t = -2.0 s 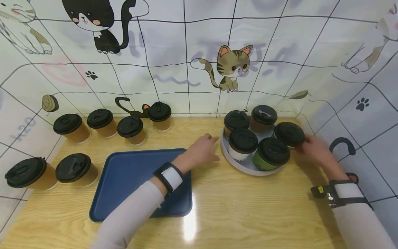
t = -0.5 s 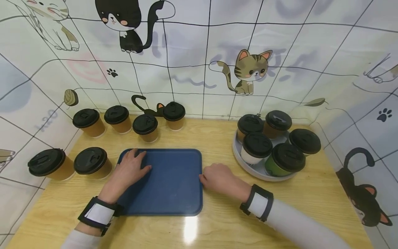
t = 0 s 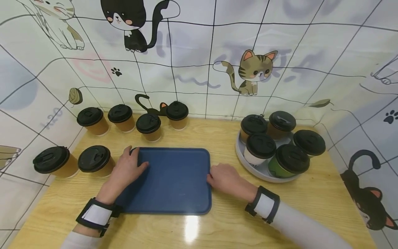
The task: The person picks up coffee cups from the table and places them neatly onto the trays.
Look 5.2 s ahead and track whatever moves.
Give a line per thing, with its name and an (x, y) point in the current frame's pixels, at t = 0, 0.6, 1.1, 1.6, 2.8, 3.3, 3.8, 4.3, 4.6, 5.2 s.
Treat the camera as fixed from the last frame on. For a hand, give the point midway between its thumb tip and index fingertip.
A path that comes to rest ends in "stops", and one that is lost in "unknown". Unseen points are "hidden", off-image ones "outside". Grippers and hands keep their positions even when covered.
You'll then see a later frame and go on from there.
blue rectangular tray: (166, 180) (182, 182) (192, 184) stops
brown coffee cup with black lid: (178, 115) (178, 115) (178, 115) (178, 115) (177, 115) (178, 115) (191, 117) (202, 126) (208, 139) (218, 151)
left hand: (144, 156) (145, 158) (155, 158) (174, 132) (179, 115) (180, 114) (194, 116) (205, 127) (210, 136) (222, 150)
right hand: (215, 179) (231, 184) (241, 187) stops

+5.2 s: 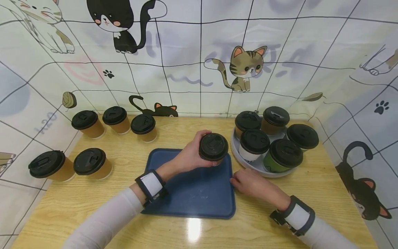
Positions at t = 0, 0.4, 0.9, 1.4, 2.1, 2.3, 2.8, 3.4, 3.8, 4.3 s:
brown coffee cup with black lid: (144, 128) (144, 128) (144, 128) (144, 128) (144, 128) (144, 128) (144, 128) (144, 127) (149, 125) (164, 132)
left hand: (216, 147) (218, 152) (218, 152) (203, 145) (139, 127) (137, 127) (142, 128) (145, 126) (153, 124) (168, 132)

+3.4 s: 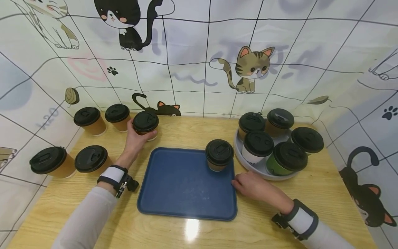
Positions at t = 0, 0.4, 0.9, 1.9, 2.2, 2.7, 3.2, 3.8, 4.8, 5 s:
brown coffee cup with black lid: (146, 126) (152, 124) (168, 132) (186, 151) (187, 154) (189, 154) stops
left hand: (148, 124) (156, 123) (171, 131) (187, 151) (189, 153) (191, 153) (192, 154) (190, 153) (136, 141) (114, 142)

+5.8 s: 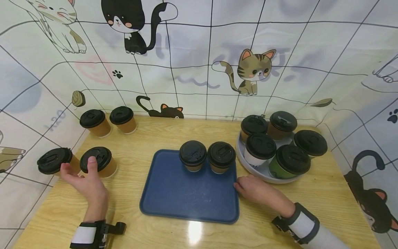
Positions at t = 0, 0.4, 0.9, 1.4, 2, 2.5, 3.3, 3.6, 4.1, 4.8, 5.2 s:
brown coffee cup with black lid: (99, 163) (99, 163) (99, 161) (106, 154) (129, 149) (153, 153) (162, 155) stops
left hand: (78, 160) (90, 161) (100, 156) (107, 151) (129, 149) (153, 151) (163, 154) (164, 154) (148, 147) (120, 131) (121, 129)

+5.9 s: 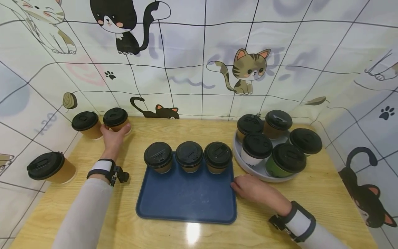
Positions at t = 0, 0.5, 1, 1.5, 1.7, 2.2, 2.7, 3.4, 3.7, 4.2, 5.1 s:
brown coffee cup with black lid: (117, 121) (117, 122) (118, 121) (121, 115) (124, 111) (139, 110) (163, 122) (189, 148) (206, 165) (216, 184) (219, 194)
left hand: (118, 122) (118, 120) (119, 118) (125, 114) (130, 110) (146, 110) (169, 124) (194, 148) (209, 165) (218, 185) (222, 194)

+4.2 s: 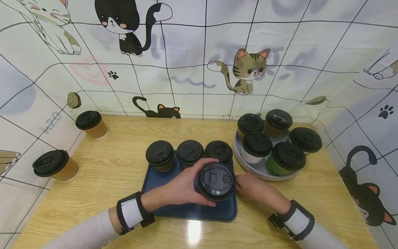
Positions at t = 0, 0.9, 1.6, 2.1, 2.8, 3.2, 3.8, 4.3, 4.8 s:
brown coffee cup with black lid: (216, 181) (220, 192) stops
left hand: (219, 182) (222, 192) (206, 191) (183, 171) (143, 136) (112, 126) (85, 124) (88, 124) (91, 124)

